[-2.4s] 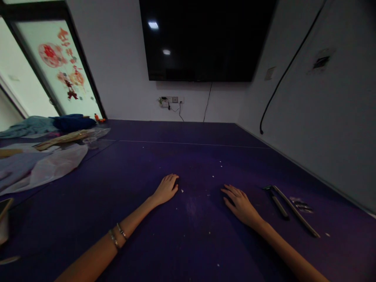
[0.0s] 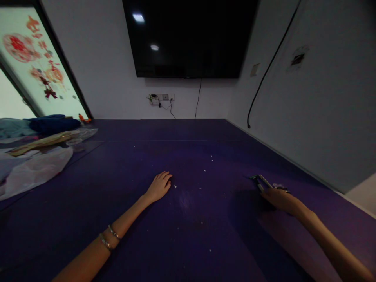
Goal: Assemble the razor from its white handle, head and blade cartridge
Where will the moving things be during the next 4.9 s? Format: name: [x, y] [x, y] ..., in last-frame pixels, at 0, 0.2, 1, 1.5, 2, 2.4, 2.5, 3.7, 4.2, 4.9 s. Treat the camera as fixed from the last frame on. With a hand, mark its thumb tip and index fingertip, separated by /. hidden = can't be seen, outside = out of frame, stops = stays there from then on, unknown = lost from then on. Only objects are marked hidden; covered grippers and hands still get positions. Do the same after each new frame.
black and silver razor handle: hidden hidden [211, 183] [189, 187] stops
long white toothbrush-like handle: [270, 186] [270, 186] [270, 186] [270, 186] [270, 186] [277, 193] [277, 193] [198, 188] stops
small dark razor head piece: hidden hidden [205, 171] [196, 172] [188, 173] stops
left hand: [170, 182]/[173, 176] [170, 180]/[173, 176] [215, 180]/[209, 188] [191, 183]/[188, 185] [193, 183]/[187, 185] [192, 183]/[184, 187] [192, 184]/[185, 188] [192, 184]/[187, 187] [188, 180]/[186, 187] [186, 180]/[184, 187]

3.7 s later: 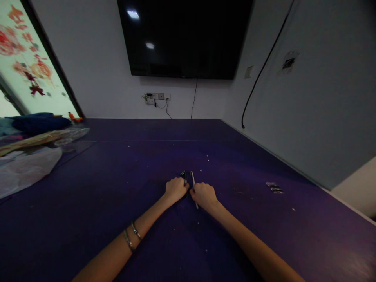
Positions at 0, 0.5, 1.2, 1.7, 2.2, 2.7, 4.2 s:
blade cartridge in clear wrapper: [274, 188] [274, 188] [276, 187] [272, 183] [217, 179] [202, 182] [201, 183]
left hand: [188, 184]/[183, 187] [184, 181]/[182, 188] [182, 181]/[180, 188] [183, 181]/[180, 189] [182, 181]/[181, 188] [182, 182]/[181, 188] [173, 178]/[169, 170]
right hand: [193, 188]/[196, 191] [234, 185]/[228, 179] [280, 192]/[270, 185] [275, 188]/[266, 181] [222, 184]/[213, 176] [206, 188]/[200, 176] [216, 177]/[212, 171]

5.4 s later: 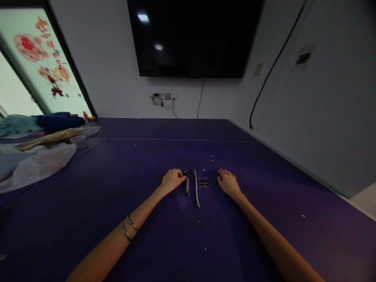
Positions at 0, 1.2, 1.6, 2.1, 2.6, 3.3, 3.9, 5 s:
black and silver razor handle: [187, 183] [174, 175] [175, 177] [173, 177] [173, 172] [180, 174] [185, 175] [191, 173]
long white toothbrush-like handle: [196, 189] [196, 189] [196, 189] [196, 189] [196, 189] [196, 189] [197, 189] [215, 169]
small dark razor head piece: [186, 172] [179, 170] [179, 169] hidden hidden hidden hidden hidden
left hand: [185, 177]/[182, 178] [175, 168]/[180, 174] [177, 167]/[177, 175] [176, 167]/[176, 174] [174, 162]/[178, 168] [185, 169]/[185, 167] [189, 172]/[188, 169] [196, 177]/[194, 174]
right hand: [220, 177]/[216, 172] [220, 177]/[217, 172] [220, 176]/[217, 171] [220, 177]/[217, 171] [220, 177]/[217, 171] [221, 175]/[217, 170] [195, 190]/[200, 195] [221, 170]/[216, 167]

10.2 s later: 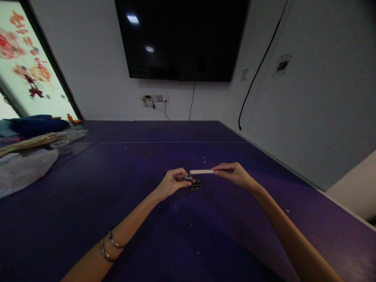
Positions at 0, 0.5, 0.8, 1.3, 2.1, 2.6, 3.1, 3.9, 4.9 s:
black and silver razor handle: [187, 180] [187, 180] [185, 181] [186, 181] [183, 169] [183, 171] [184, 172] [185, 174] [190, 179]
long white toothbrush-like handle: [213, 172] [213, 164] [214, 158] [213, 163] [209, 179] [203, 190] [203, 192] [204, 195] [202, 201]
left hand: [192, 185]/[188, 181] [193, 183]/[190, 179] [192, 177]/[188, 175] [193, 177]/[189, 174] [184, 168]/[188, 169] [183, 173]/[186, 174] [184, 176]/[187, 177] [187, 179]/[189, 178] [193, 183]/[193, 182]
right hand: [215, 173]/[210, 172] [216, 166]/[211, 163] [216, 161]/[210, 160] [218, 167]/[212, 165] [209, 181]/[205, 169] [205, 192]/[201, 180] [204, 194]/[202, 182] [204, 199]/[203, 185] [203, 206]/[203, 190]

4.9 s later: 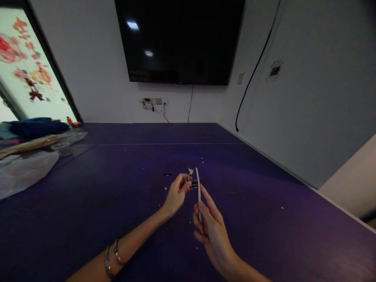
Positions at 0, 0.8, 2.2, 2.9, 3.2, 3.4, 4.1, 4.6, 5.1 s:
black and silver razor handle: [189, 177] [187, 178] [185, 176] [185, 184] [187, 186] [188, 189] [189, 193] [185, 186] [184, 181]
long white toothbrush-like handle: [199, 197] [199, 200] [216, 168] [211, 171] [210, 174] [210, 173] [212, 172] [212, 170] [211, 174]
left hand: [191, 181]/[191, 180] [189, 182]/[191, 181] [188, 176]/[187, 178] [189, 177]/[191, 179] [190, 179]/[193, 181] [192, 180]/[195, 184] [192, 182]/[196, 186] [189, 178]/[191, 181] [187, 181]/[190, 184]
right hand: [200, 201]/[200, 188] [200, 204]/[201, 189] [217, 163]/[222, 180] [211, 166]/[217, 180] [210, 167]/[218, 180] [210, 166]/[217, 179] [212, 166]/[219, 178] stops

